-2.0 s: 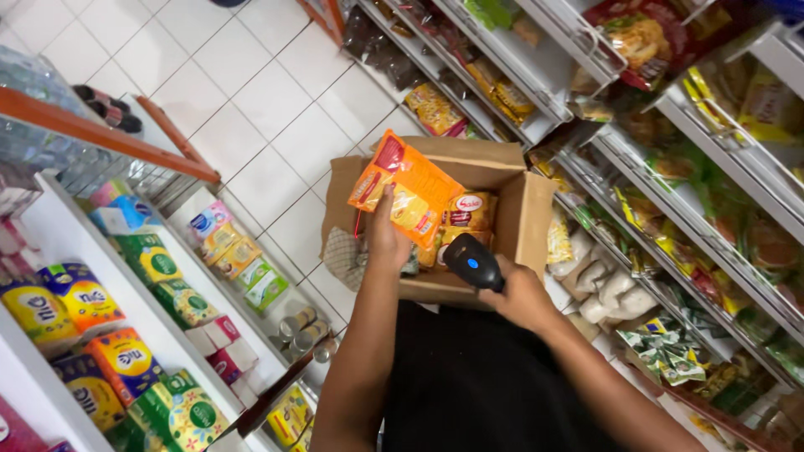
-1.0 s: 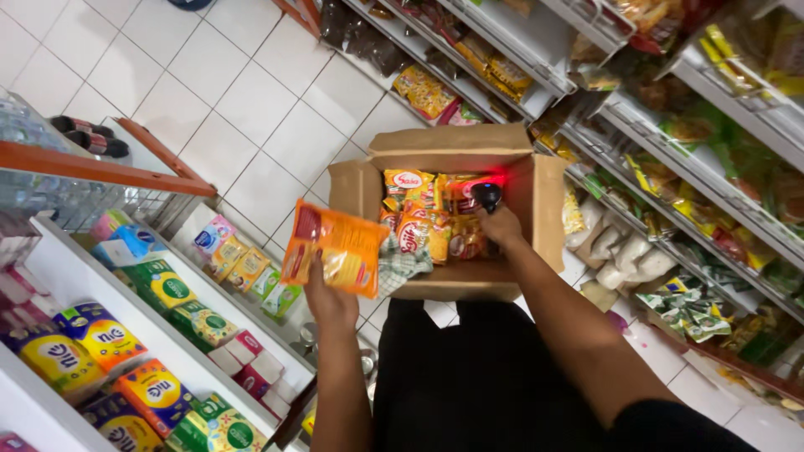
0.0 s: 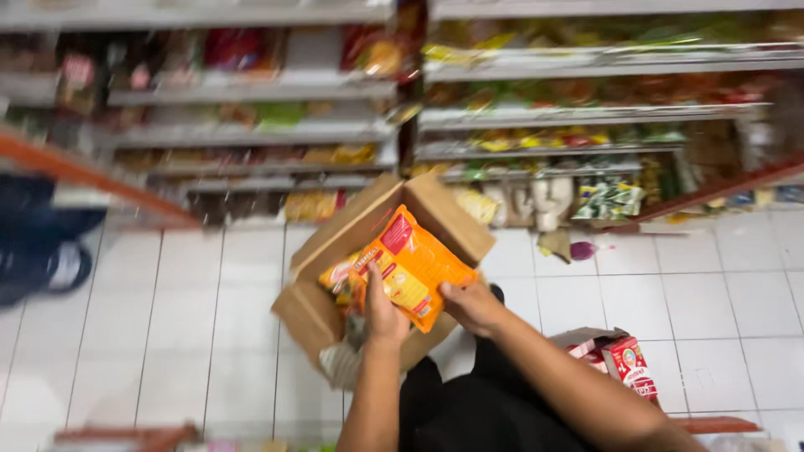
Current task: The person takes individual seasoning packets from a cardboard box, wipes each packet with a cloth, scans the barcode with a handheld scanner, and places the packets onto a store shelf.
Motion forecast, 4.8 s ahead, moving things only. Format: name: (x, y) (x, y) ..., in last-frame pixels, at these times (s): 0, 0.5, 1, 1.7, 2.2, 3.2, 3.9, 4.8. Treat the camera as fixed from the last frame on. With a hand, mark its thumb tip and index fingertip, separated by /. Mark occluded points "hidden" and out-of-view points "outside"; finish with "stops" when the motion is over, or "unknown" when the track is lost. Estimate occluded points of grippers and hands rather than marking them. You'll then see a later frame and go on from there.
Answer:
orange Sajiku seasoning packet: (412, 266) (581, 272) (737, 247) outside outside outside hidden hidden
orange Sajiku seasoning packet: (382, 293) (382, 293) (382, 293) (382, 293) (382, 293) (382, 293) (382, 293) (399, 273)
black handheld barcode scanner: (422, 238) (449, 247) stops
left hand: (368, 264)/(392, 244) (555, 254)/(564, 243) (711, 220)/(717, 210) (746, 135)/(743, 128) (775, 117)/(772, 117) (731, 144)/(727, 146) (577, 216)/(578, 215) (414, 330)/(418, 327)
right hand: (446, 284)/(427, 265) (589, 337)/(574, 301) (796, 283)/(782, 232) outside outside outside (756, 90)/(741, 73) (422, 274)/(422, 265)

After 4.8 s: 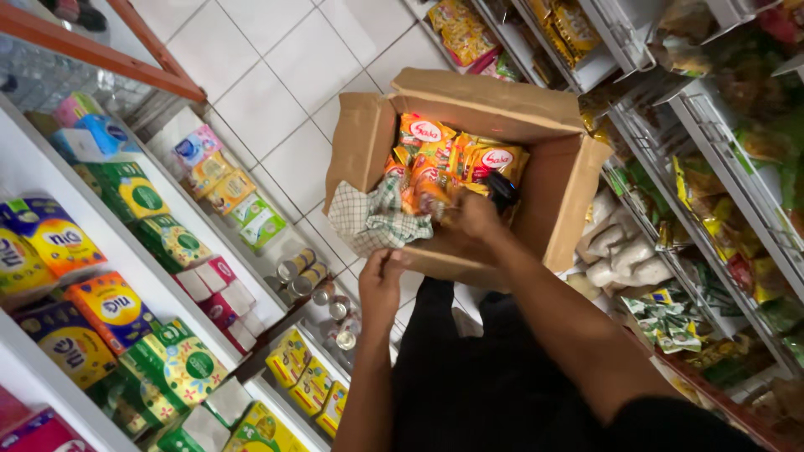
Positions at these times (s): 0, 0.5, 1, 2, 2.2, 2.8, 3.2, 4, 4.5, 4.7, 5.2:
orange Sajiku seasoning packet: (433, 191) (379, 273) (257, 333) outside outside outside (690, 442) (605, 413) (626, 417) (632, 449) outside
white and green checked cloth: (374, 217) (374, 217) (355, 218) (708, 347) (733, 357) (600, 404) (676, 357) (631, 351) (624, 348) (637, 375) (666, 330)
left hand: (396, 256)/(401, 256) (364, 253)/(370, 238) (224, 336)/(241, 297) (665, 370)/(684, 339) (696, 402)/(713, 365) (626, 335)/(635, 328) (623, 323)/(629, 307) (561, 278)/(599, 273) (543, 279)/(588, 271) (547, 282)/(600, 275) (565, 307)/(620, 306)
right hand: (450, 214)/(458, 207) (402, 281)/(412, 267) (352, 262)/(342, 231) (702, 439)/(742, 411) outside/(765, 439) (652, 405)/(652, 364) (643, 411)/(669, 381) (679, 403)/(680, 388) (582, 401)/(609, 373) (637, 409)/(643, 374) (671, 355)/(678, 322)

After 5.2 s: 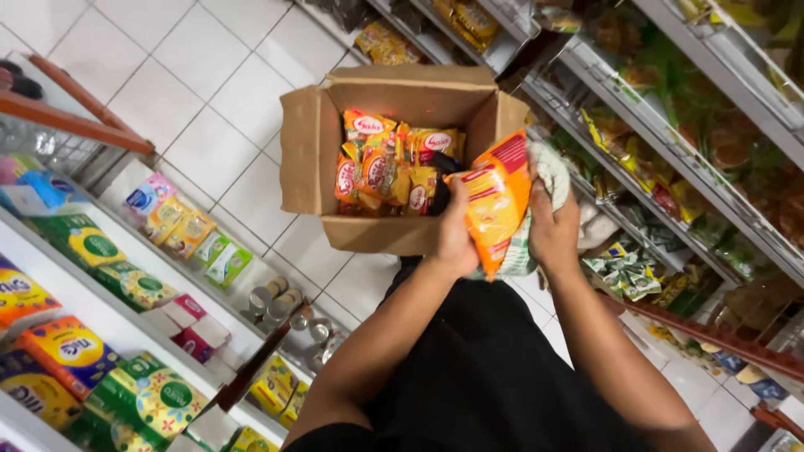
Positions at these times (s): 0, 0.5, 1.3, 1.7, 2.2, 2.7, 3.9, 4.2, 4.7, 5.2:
orange Sajiku seasoning packet: (495, 201) (441, 173) (474, 168) (414, 167) (336, 161) (159, 321) (325, 212) (330, 213) (467, 198) (517, 261)
black handheld barcode scanner: (443, 173) (443, 173) (443, 173) (443, 173) (443, 173) (443, 173) (455, 145) (430, 149) (562, 206) (640, 294)
white and green checked cloth: (543, 188) (501, 168) (577, 221) (517, 245) (401, 180) (290, 235) (352, 235) stops
left hand: (452, 180)/(498, 174) (405, 165)/(448, 147) (456, 182)/(483, 177) (400, 166)/(428, 153) (327, 181)/(358, 150) (105, 358)/(113, 301) (300, 215)/(307, 208) (292, 192)/(326, 186) (477, 179)/(499, 179) (549, 233)/(572, 240)
right hand: (535, 189)/(533, 163) (482, 233)/(502, 189) (510, 258)/(527, 231) (512, 238)/(511, 210) (413, 257)/(400, 211) (330, 210)/(330, 198) (441, 163)/(447, 169) (428, 176)/(431, 179) (513, 226)/(519, 215) (567, 294)/(580, 284)

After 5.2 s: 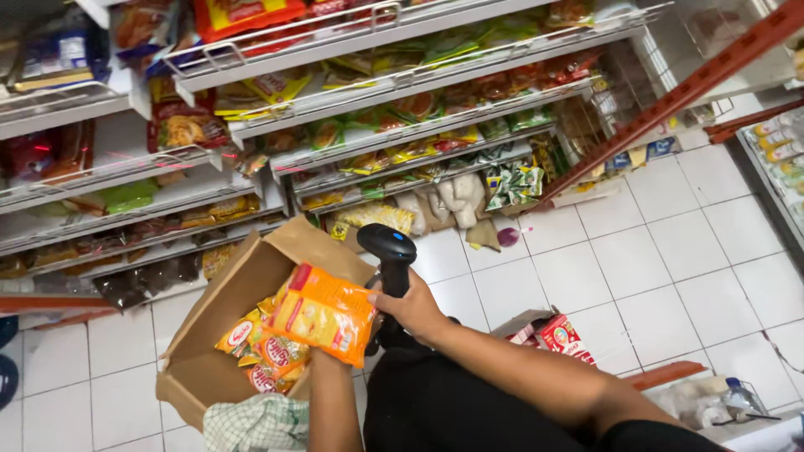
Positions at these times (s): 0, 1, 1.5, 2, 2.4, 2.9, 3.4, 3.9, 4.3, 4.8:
orange Sajiku seasoning packet: (324, 314) (444, 241) (395, 225) (387, 229) (345, 248) (288, 268) (222, 302) (130, 381) (134, 336) (124, 400)
black handheld barcode scanner: (388, 251) (537, 217) (519, 260) (481, 300) (438, 318) (383, 322) (337, 303) (251, 336) (234, 356) (299, 274)
left hand: (316, 279)/(344, 258) (428, 245)/(428, 221) (383, 231)/(378, 211) (345, 241)/(366, 213) (305, 267)/(322, 236) (249, 294)/(269, 260) (184, 332)/(203, 301) (114, 404)/(120, 382) (117, 359)/(127, 339) (109, 410)/(110, 397)
right hand: (370, 294)/(377, 275) (513, 252)/(520, 235) (518, 294)/(520, 283) (490, 336)/(485, 313) (453, 350)/(446, 324) (394, 355)/(388, 330) (337, 334)/(341, 324) (264, 364)/(258, 357) (239, 383)/(235, 368) (293, 294)/(310, 290)

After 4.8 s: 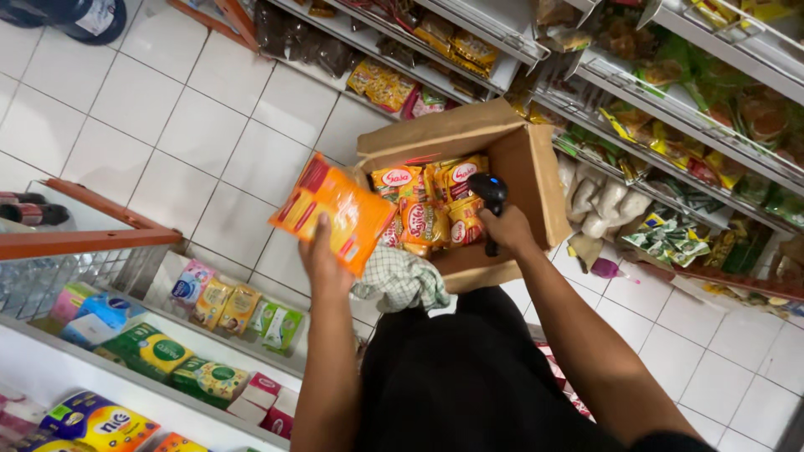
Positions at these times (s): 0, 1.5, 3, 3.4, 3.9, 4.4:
orange Sajiku seasoning packet: (333, 212) (591, 262) outside outside outside outside
left hand: (325, 215)/(317, 195) (568, 243)/(569, 227) outside outside outside outside
right hand: (479, 213)/(490, 219) (583, 338)/(590, 308) outside outside outside outside

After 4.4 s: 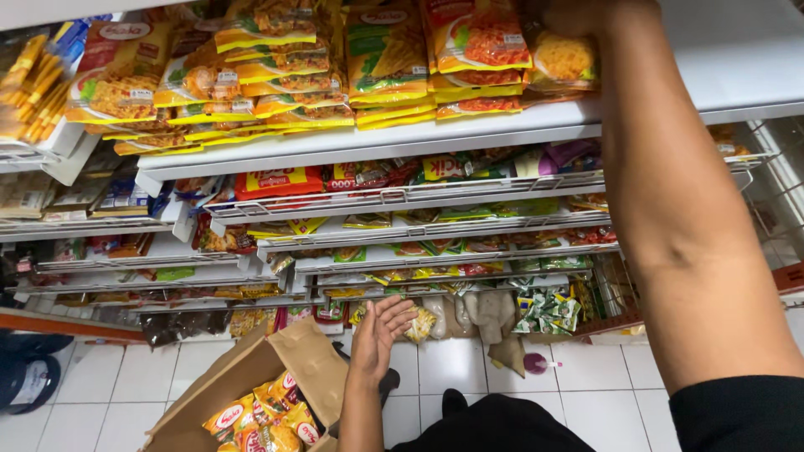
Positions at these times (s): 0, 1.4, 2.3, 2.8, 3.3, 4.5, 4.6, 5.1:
orange Sajiku seasoning packet: hidden hidden (231, 409) (283, 387) (228, 413) hidden hidden outside
white and green checked cloth: outside outside outside outside (261, 416) (232, 411) outside outside
left hand: (366, 302)/(398, 297) (316, 373)/(330, 372) (211, 405)/(213, 406) (277, 387)/(269, 394) (218, 428)/(221, 415) outside outside outside

